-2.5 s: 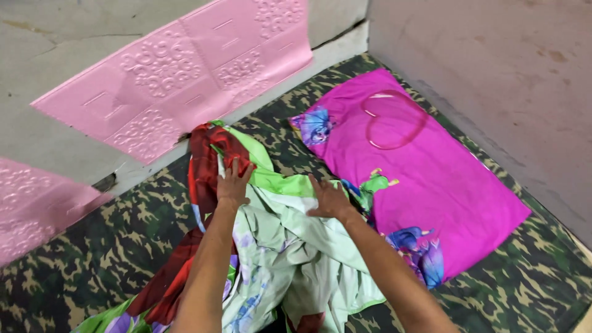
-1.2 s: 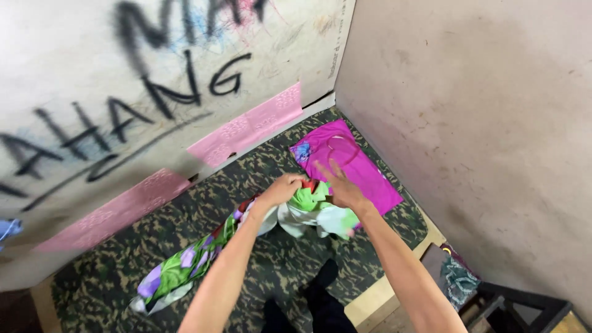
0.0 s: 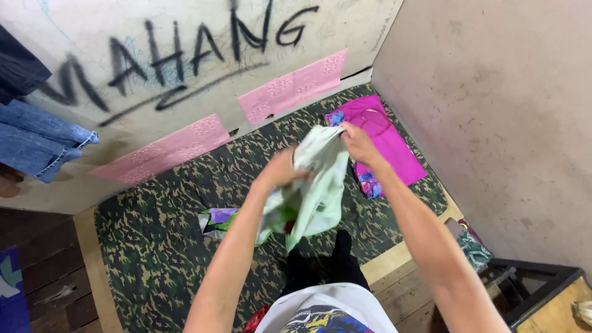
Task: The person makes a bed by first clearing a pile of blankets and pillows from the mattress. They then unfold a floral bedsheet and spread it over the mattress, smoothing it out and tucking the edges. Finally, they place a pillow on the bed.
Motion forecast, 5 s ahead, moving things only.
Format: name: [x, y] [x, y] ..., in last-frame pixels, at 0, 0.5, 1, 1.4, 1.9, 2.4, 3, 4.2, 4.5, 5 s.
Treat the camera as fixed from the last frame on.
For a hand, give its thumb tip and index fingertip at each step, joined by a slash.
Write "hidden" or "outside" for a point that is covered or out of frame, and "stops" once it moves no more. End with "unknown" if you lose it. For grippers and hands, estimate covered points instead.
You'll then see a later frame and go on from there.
green floral bedsheet: [310, 190] [306, 198] [323, 184] [315, 185] [346, 163] [359, 146] [351, 152] [359, 157] [342, 163] [299, 174]
left hand: [313, 175]/[304, 155] [293, 161]/[298, 159] [291, 166]/[295, 168] [304, 135]/[308, 135] [339, 145]/[324, 140] [350, 92]/[336, 86] [340, 107]/[321, 99] [332, 131]/[331, 125] [353, 129]/[324, 115] [262, 140]/[270, 142]
right hand: [341, 139]/[334, 139] [315, 194]/[321, 150] [347, 141]/[355, 131] [326, 173]/[325, 165] [369, 99]/[367, 108] [398, 101]/[399, 86] [375, 108]/[370, 119] [382, 110]/[372, 110] [348, 113]/[347, 116] [329, 152]/[327, 149]

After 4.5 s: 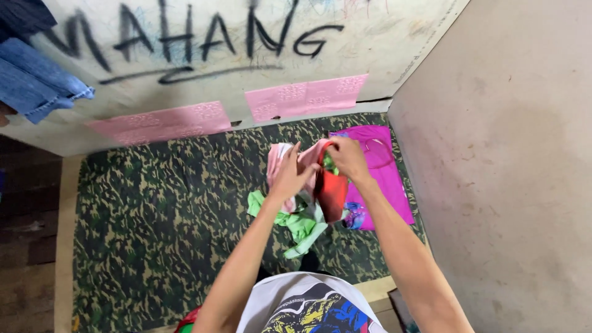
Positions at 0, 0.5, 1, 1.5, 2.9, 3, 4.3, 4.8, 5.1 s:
green floral bedsheet: [305, 196] [262, 193] [230, 199] [250, 202] [255, 196] [257, 195] [263, 242] [266, 242] [271, 252]
left hand: [322, 167]/[301, 142] [234, 148]/[242, 153] [218, 162]/[224, 157] [199, 196]/[199, 190] [247, 160]/[255, 164] [244, 158]/[249, 163] [221, 241]/[215, 237] [244, 223]/[241, 217] [261, 203]/[250, 215]
right hand: [328, 147]/[327, 149] [299, 180]/[299, 175] [249, 198]/[260, 168] [311, 156]/[316, 145] [261, 215]/[291, 174] [261, 216]/[288, 191] [297, 268]/[311, 270] [267, 247]/[278, 266] [281, 302]/[297, 316]

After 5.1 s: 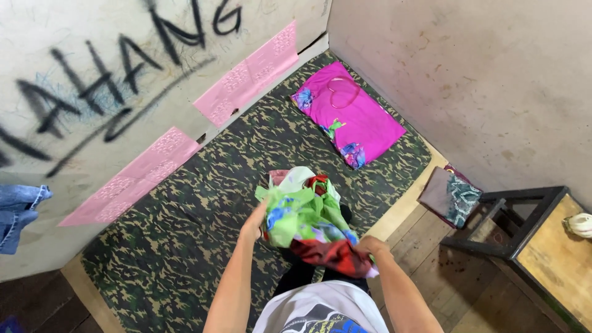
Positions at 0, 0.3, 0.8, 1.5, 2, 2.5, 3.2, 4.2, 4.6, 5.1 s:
green floral bedsheet: [312, 222] [313, 221] [314, 219] [363, 154] [444, 83] [355, 127] [345, 124] [424, 14] [374, 76] [345, 98]
left hand: [279, 185]/[273, 203] [276, 206]/[271, 206] [262, 182]/[255, 186] [310, 103]/[308, 107] outside/[368, 4] [294, 70]/[284, 72] [295, 73]/[287, 75] outside outside [297, 53]/[285, 62]
right hand: [345, 256]/[363, 259] [348, 240]/[353, 235] [363, 227]/[366, 231] [455, 140]/[445, 148] [479, 165]/[468, 176] [407, 186]/[406, 202] [387, 166]/[389, 183] [505, 120]/[494, 127] [451, 155]/[448, 175] [391, 158]/[390, 154]

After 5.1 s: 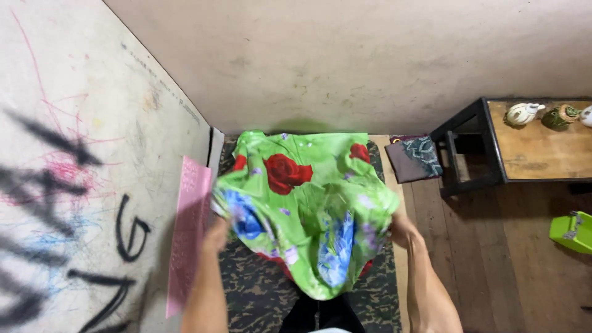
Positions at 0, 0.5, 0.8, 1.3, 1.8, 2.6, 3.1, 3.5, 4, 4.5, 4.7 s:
green floral bedsheet: [305, 203] [299, 207] [300, 196] [300, 207] [300, 193] [300, 188] [301, 189] [300, 189] [304, 197] [296, 187] [297, 186]
left hand: [233, 210]/[225, 217] [257, 234]/[250, 237] [251, 242]/[243, 239] [241, 225]/[243, 228] [239, 214]/[232, 221] [312, 206]/[304, 202] [297, 194]/[300, 197] [254, 186]/[252, 187] [227, 213]/[225, 216] [335, 220]/[311, 190] [304, 198]/[306, 191]
right hand: [386, 218]/[378, 211] [361, 225]/[362, 220] [374, 209]/[374, 208] [382, 205]/[381, 208] [390, 190]/[391, 196] [332, 176]/[327, 179] [312, 222]/[322, 189] [341, 197]/[342, 192] [386, 200]/[382, 201] [338, 188]/[337, 189] [334, 183]/[336, 183]

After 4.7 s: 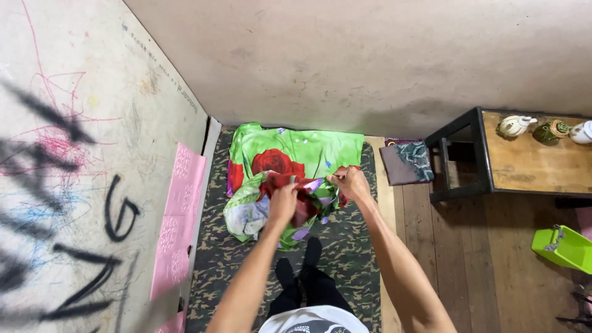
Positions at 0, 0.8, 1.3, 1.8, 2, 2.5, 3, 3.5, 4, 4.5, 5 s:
green floral bedsheet: [291, 180] [290, 176] [290, 185] [291, 177] [293, 175] [292, 179] [291, 186] [295, 185] [294, 187] [292, 196] [292, 211]
left hand: [298, 193]/[301, 186] [221, 149]/[227, 150] [295, 189]/[294, 171] [218, 188]/[216, 173] [217, 188]/[212, 175] [274, 197]/[270, 185] [302, 172]/[301, 163] [284, 196]/[280, 185] [270, 201]/[273, 188] [190, 226]/[197, 220] [179, 245]/[178, 242]
right hand: [328, 181]/[330, 180] [359, 174]/[353, 169] [308, 182]/[304, 169] [384, 135]/[376, 128] [406, 141]/[402, 133] [336, 164]/[330, 153] [309, 193]/[321, 155] [353, 166]/[354, 134] [348, 159]/[348, 151] [367, 237]/[379, 231] [399, 239]/[401, 240]

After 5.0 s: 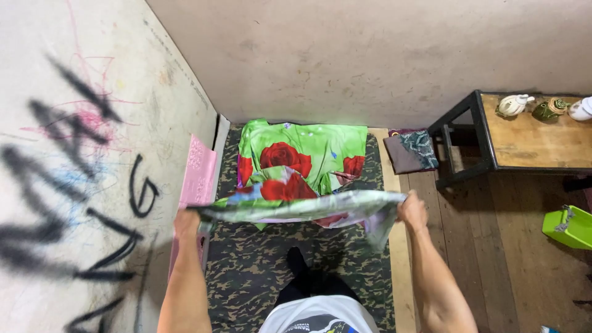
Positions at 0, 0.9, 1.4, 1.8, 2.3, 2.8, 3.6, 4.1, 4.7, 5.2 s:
green floral bedsheet: [298, 180] [312, 268] outside outside outside outside outside outside outside outside
left hand: [193, 214]/[191, 215] [169, 324]/[174, 309] outside outside outside outside outside outside outside outside
right hand: [401, 203]/[403, 205] [449, 325]/[444, 306] outside outside outside outside outside outside outside outside

